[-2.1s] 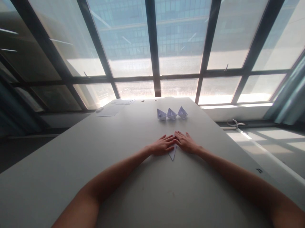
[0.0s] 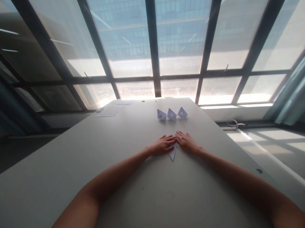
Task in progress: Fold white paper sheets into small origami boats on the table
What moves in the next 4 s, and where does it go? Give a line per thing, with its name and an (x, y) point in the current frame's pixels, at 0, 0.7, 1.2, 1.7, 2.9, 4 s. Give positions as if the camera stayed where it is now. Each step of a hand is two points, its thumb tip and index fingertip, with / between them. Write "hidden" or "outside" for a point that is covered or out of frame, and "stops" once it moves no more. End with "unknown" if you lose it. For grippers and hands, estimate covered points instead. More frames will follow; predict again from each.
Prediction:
right hand: (175, 139)/(175, 133) (176, 137)/(179, 132) (174, 139)/(174, 134) (177, 137)/(179, 132) (182, 137)/(182, 131) (178, 139)/(175, 134)

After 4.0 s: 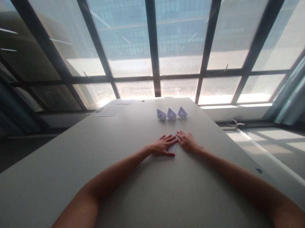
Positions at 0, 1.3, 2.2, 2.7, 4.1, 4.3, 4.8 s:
folded white paper sheet: (173, 146) (171, 141) (173, 136) (172, 136) (170, 140) (169, 140) (172, 144)
left hand: (175, 156)/(179, 139) (168, 139)/(171, 137) (170, 140)/(169, 134) (170, 139)/(169, 135) (161, 133)/(164, 124) (163, 133)/(167, 127) (171, 143)/(172, 134)
right hand: (178, 139)/(175, 134) (180, 137)/(179, 136) (178, 138)/(180, 136) (178, 137)/(180, 136) (177, 138)/(170, 133) (174, 145)/(168, 137) (172, 152)/(167, 137)

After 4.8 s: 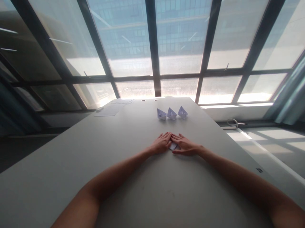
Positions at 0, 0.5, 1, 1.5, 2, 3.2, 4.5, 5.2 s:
left hand: (172, 142)/(173, 134) (172, 142)/(172, 134) (174, 144)/(172, 134) (175, 148)/(173, 134) (175, 145)/(173, 134) (174, 145)/(173, 134) unknown
right hand: (173, 152)/(167, 136) (176, 142)/(172, 134) (176, 142)/(172, 134) unknown

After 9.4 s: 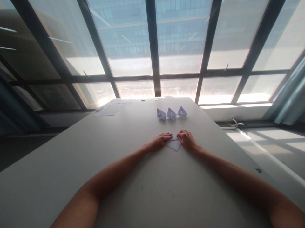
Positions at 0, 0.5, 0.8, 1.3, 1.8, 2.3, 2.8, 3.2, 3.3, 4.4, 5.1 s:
folded white paper sheet: (174, 142) (172, 141) (173, 141) (174, 141) (173, 141) (172, 141) (173, 139) (172, 134) (172, 135) (171, 138) (172, 138)
left hand: (167, 140)/(174, 137) (173, 145)/(173, 134) (173, 145)/(171, 134) (173, 147)/(176, 137) (174, 145)/(175, 135) (173, 147)/(172, 133) (173, 145)/(173, 136) (167, 135)/(172, 133) (166, 135)/(173, 134) (172, 144)/(172, 135) (169, 138)/(170, 135)
right hand: (179, 137)/(176, 138) (174, 142)/(173, 135) (175, 141)/(177, 134) (175, 141)/(177, 133) (174, 142)/(172, 134) (173, 146)/(171, 135) (174, 142)/(173, 137) (178, 135)/(175, 135) (179, 136)/(174, 135) (174, 143)/(172, 135) (174, 142)/(175, 134)

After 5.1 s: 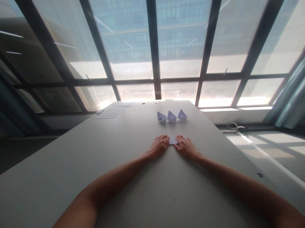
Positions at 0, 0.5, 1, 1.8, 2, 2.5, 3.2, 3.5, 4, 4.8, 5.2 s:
left hand: (169, 141)/(170, 138) (173, 145)/(169, 143) (171, 141)/(171, 142) (170, 139)/(170, 142) (172, 143)/(172, 141) (174, 146)/(175, 138) (174, 148)/(175, 139) (174, 148)/(174, 139) (174, 149)/(175, 139) (176, 148)/(175, 134) (174, 145)/(173, 136)

